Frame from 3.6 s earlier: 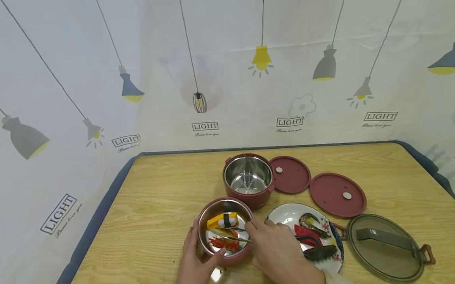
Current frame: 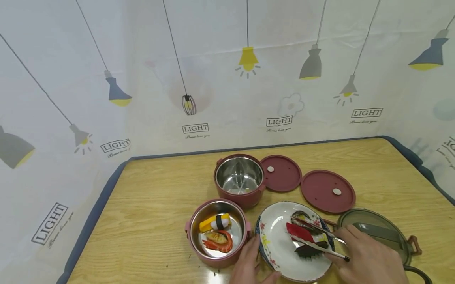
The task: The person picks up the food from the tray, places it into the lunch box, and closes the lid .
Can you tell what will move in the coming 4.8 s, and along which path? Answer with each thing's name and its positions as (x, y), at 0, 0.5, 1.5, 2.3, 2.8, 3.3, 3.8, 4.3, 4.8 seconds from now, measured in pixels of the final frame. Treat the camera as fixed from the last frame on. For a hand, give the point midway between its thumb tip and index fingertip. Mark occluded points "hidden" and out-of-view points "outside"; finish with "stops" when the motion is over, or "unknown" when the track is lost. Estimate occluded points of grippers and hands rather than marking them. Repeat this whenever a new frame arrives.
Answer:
metal tongs with black loop handle: (338, 249) (340, 249) (333, 242) (334, 240) (333, 239) (327, 232) (317, 216) (300, 194) (290, 181)
red tuna sushi piece: (299, 233) (299, 233) (299, 231) (298, 227) (295, 224) (282, 215) (275, 203) (262, 186) (255, 175)
left hand: (269, 245) (270, 242) (266, 240) (267, 240) (266, 245) (265, 253) (256, 242) (242, 209) (234, 188)
right hand: (323, 243) (323, 243) (319, 237) (324, 238) (321, 236) (313, 230) (308, 216) (293, 195) (286, 183)

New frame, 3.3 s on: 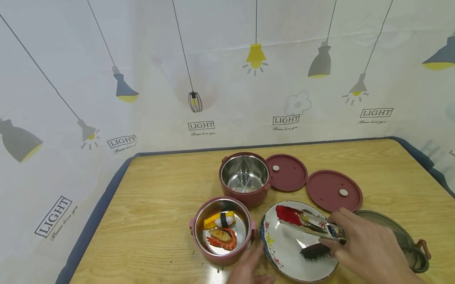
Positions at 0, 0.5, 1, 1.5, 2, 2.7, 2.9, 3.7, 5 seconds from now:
metal tongs with black loop handle: (334, 234) (324, 217) (307, 194) (297, 180) (282, 172) (264, 167) (262, 168) stops
red tuna sushi piece: (288, 215) (281, 202) (268, 185) (261, 174) (253, 169) (245, 167) (244, 168) (246, 171) (247, 182)
left hand: (269, 253) (260, 242) (246, 207) (239, 187) (237, 175) (232, 171) (233, 171) stops
right hand: (320, 231) (314, 216) (300, 195) (292, 182) (283, 172) (269, 168) (266, 168) (263, 169) (268, 173)

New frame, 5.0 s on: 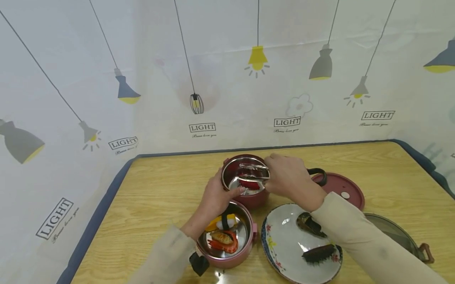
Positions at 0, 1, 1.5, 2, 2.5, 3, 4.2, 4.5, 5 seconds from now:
metal tongs with black loop handle: (262, 173) (291, 189) (310, 204) (323, 225) (334, 237) (343, 240) (350, 244) stops
left hand: (238, 174) (237, 192) (252, 204) (267, 223) (277, 235) (278, 238) (276, 244) (274, 242) (275, 246)
right hand: (270, 174) (285, 189) (298, 204) (310, 213) (323, 227) (328, 232) (339, 242) (341, 241) (341, 239)

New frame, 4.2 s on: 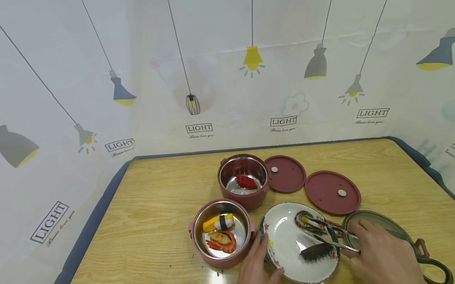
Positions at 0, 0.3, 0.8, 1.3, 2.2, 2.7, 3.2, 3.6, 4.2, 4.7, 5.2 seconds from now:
metal tongs with black loop handle: (348, 241) (350, 240) (347, 240) (346, 240) (346, 241) (343, 234) (338, 224) (329, 210) (305, 195) (292, 186) (284, 182)
dark mussel with yellow center: (309, 222) (309, 222) (305, 223) (304, 222) (300, 219) (295, 212) (286, 205) (280, 193) (262, 185) (254, 178) (250, 174)
left hand: (275, 243) (272, 242) (273, 246) (275, 247) (271, 244) (268, 242) (260, 231) (247, 206) (232, 186) (231, 178) (227, 172)
right hand: (338, 240) (340, 239) (339, 236) (338, 237) (334, 238) (332, 234) (326, 225) (324, 213) (299, 197) (290, 187) (287, 183)

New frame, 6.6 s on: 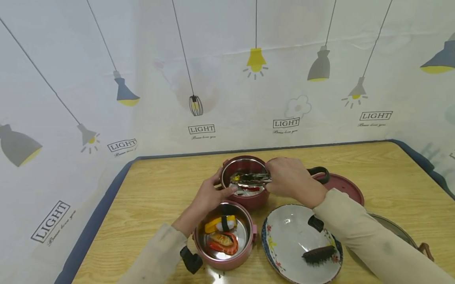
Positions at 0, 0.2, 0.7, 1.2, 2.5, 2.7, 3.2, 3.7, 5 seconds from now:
metal tongs with black loop handle: (264, 179) (263, 179) (262, 180) (262, 179) (303, 199) (310, 202) (320, 230) (338, 242) (359, 255)
dark mussel with yellow center: (242, 179) (243, 179) (246, 188) (243, 190) stops
left hand: (230, 174) (229, 174) (230, 175) (230, 175) (234, 196) (241, 202) (262, 224) (274, 238) (272, 246)
right hand: (271, 179) (269, 179) (270, 179) (271, 178) (296, 200) (301, 207) (309, 221) (324, 230) (346, 256)

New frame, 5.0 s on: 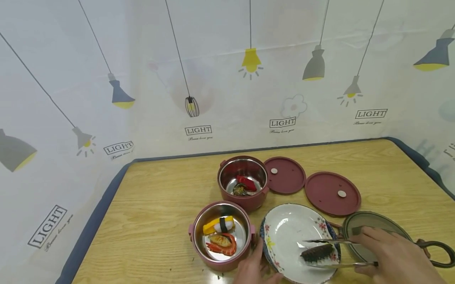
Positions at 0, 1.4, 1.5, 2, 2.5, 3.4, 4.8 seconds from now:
metal tongs with black loop handle: (355, 252) (351, 251) (350, 252) (348, 251) (344, 245) (338, 225) (295, 183)
black spiky sea cucumber: (317, 253) (312, 249) (310, 249) (308, 247) (303, 240) (290, 221) (260, 181)
left hand: (270, 246) (270, 242) (270, 242) (269, 243) (268, 244) (260, 232) (228, 186)
right hand: (343, 254) (340, 252) (338, 253) (341, 250) (336, 245) (323, 226) (290, 181)

